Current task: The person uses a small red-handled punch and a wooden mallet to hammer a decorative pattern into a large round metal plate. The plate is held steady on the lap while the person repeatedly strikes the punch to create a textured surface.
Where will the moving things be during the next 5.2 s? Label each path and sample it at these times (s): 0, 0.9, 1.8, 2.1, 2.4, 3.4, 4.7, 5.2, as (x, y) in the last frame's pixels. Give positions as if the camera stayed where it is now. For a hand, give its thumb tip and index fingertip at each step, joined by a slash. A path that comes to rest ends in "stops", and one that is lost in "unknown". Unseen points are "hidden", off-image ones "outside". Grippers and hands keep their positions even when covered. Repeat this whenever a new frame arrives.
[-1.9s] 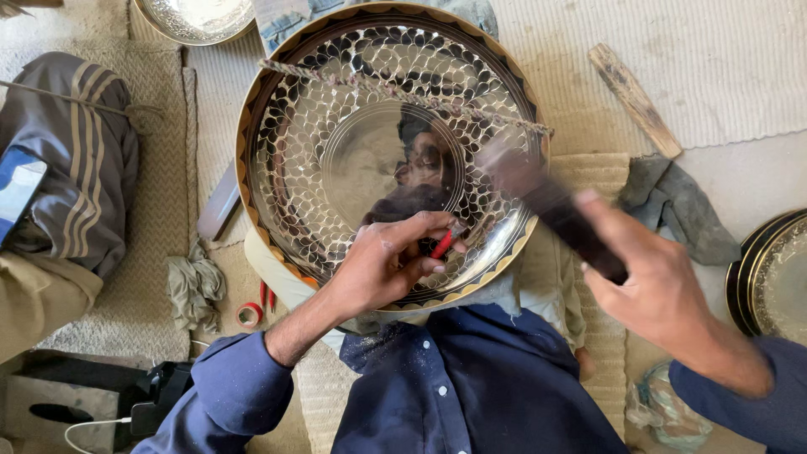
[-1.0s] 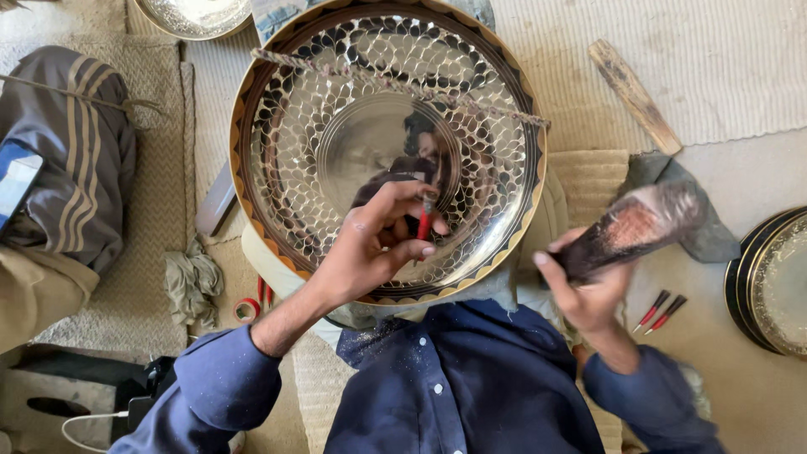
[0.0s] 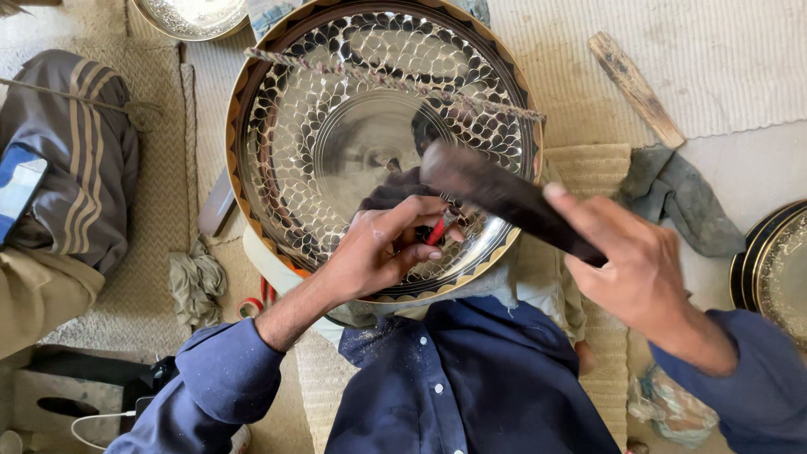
dark wooden mallet stick: (520, 206) (523, 201) (521, 210) (527, 199) (517, 200) (530, 189) (582, 229) (618, 188)
right hand: (572, 249)/(557, 188) (562, 251)/(564, 180) (571, 245)/(550, 184) (575, 237)/(563, 171) (573, 239)/(547, 181) (567, 233)/(571, 158) (520, 248)/(539, 236) (571, 246)/(580, 227)

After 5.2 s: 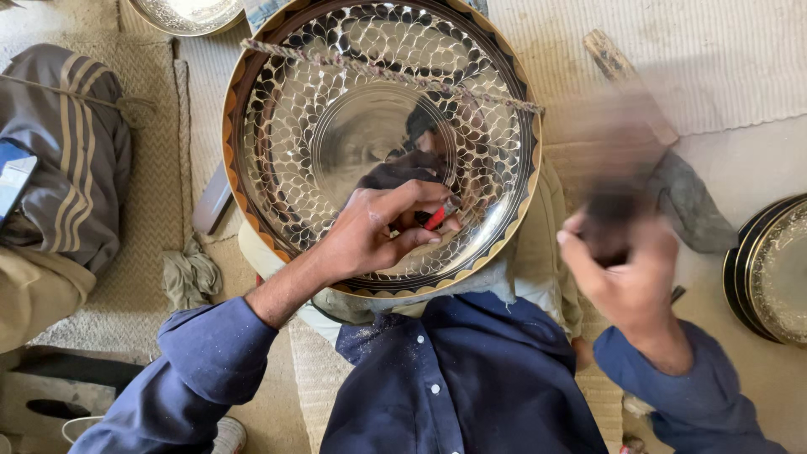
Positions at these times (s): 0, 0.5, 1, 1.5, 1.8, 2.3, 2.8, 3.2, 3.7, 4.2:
dark wooden mallet stick: (614, 183) (495, 197) (500, 188) (531, 166) (572, 139) (506, 191) (684, 127) (513, 188) (536, 176) (557, 153)
right hand: (568, 241)/(577, 221) (565, 230)/(527, 178) (564, 222)/(537, 167) (559, 224)/(576, 152) (564, 218)/(590, 138) (567, 221)/(541, 165) (568, 215)/(637, 148) (564, 224)/(545, 163) (555, 229)/(569, 144) (558, 216)/(574, 137)

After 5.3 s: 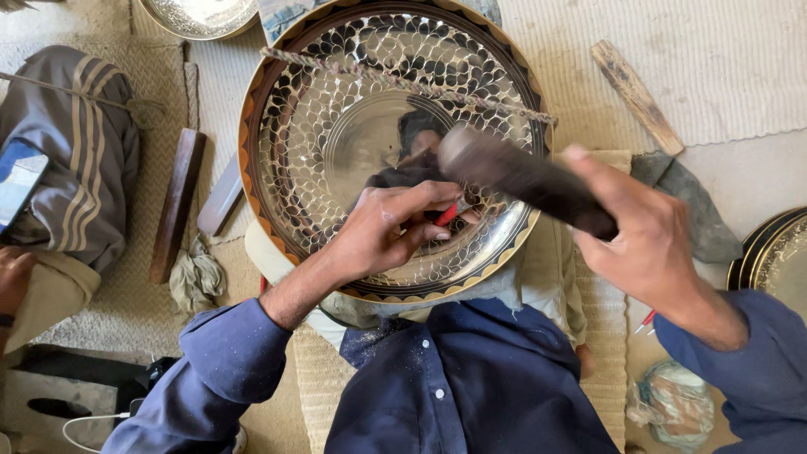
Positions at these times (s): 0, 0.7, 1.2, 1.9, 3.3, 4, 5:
dark wooden mallet stick: (532, 183) (527, 190) (563, 159) (581, 151) (629, 204) (556, 171) (522, 173)
small red-handled punch: (449, 213) (449, 213) (447, 211) (448, 212) (426, 186) (445, 191) (449, 196)
left hand: (440, 229)/(458, 189) (444, 231)/(462, 195) (446, 231)/(456, 187) (442, 231)/(455, 189) (437, 206)/(423, 159) (454, 212)/(448, 162) (453, 214)/(453, 170)
right hand: (577, 218)/(578, 151) (583, 209)/(562, 156) (564, 225)/(578, 143) (568, 222)/(592, 144) (556, 257)/(588, 242) (584, 214)/(623, 142) (606, 198)/(553, 146)

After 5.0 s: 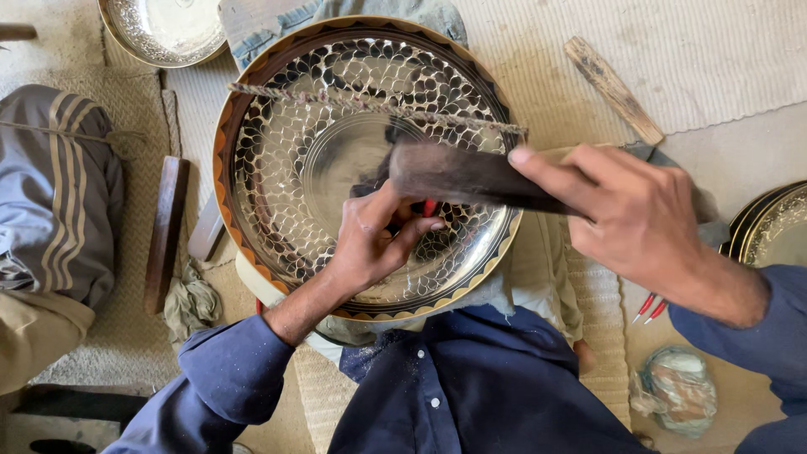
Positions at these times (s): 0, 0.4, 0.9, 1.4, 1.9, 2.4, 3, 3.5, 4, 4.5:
dark wooden mallet stick: (498, 180) (521, 144) (519, 168) (530, 190) (540, 173) (536, 178) (535, 166) (562, 149) (504, 179) (537, 148)
right hand: (581, 198)/(524, 153) (561, 190)/(560, 121) (577, 203)/(556, 133) (609, 204)/(551, 155) (591, 212)/(575, 135) (586, 221)/(574, 151) (555, 223)/(568, 145) (568, 203)/(616, 123) (554, 208)/(534, 150) (548, 211)/(563, 123)

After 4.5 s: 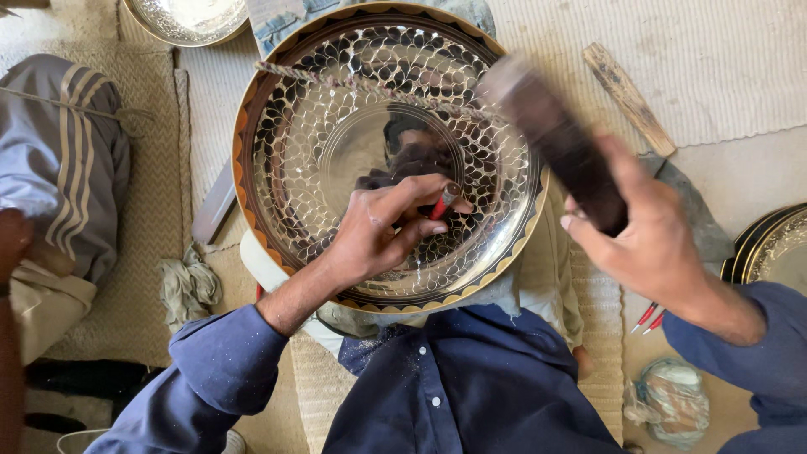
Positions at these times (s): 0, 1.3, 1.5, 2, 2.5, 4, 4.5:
dark wooden mallet stick: (561, 148) (581, 129) (512, 187) (528, 182) (590, 211) (531, 222) (538, 208)
small red-handled punch: (441, 204) (441, 206) (437, 210) (438, 212) (425, 207) (450, 239) (449, 238)
left hand: (439, 226)/(446, 181) (437, 226)/(445, 183) (436, 230)/(447, 194) (432, 229)/(444, 187) (431, 231)/(432, 182) (446, 265)/(456, 212) (445, 266)/(455, 214)
right hand: (566, 213)/(591, 122) (572, 201)/(602, 113) (593, 205)/(536, 162) (578, 215)/(569, 147) (561, 248)/(602, 194) (583, 288)/(588, 196) (577, 286)/(582, 191)

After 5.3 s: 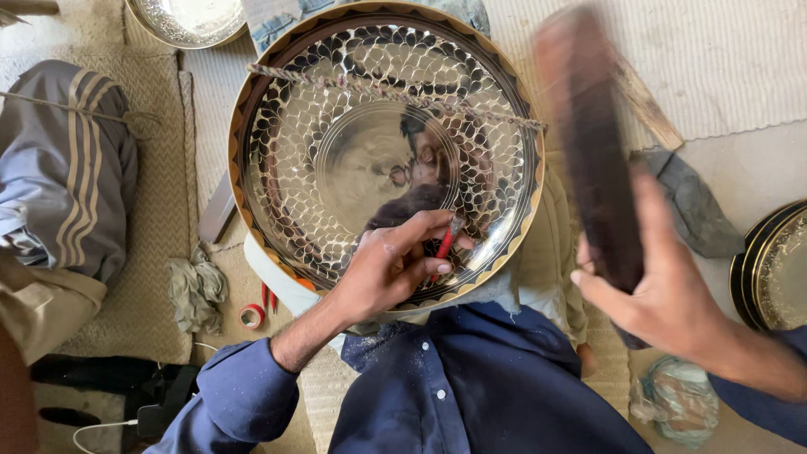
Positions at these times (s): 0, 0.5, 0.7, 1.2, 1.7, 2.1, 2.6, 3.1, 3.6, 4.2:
dark wooden mallet stick: (598, 170) (547, 177) (541, 188) (504, 224) (503, 229) (505, 221) (502, 227) (509, 224) (573, 170) (612, 223)
right hand: (581, 273)/(622, 158) (574, 281)/(590, 178) (575, 277)/(588, 176) (579, 295)/(534, 209) (577, 302)/(538, 217) (581, 293)/(531, 205) (572, 297)/(550, 198) (563, 303)/(552, 204) (566, 280)/(595, 171) (545, 279)/(578, 243)

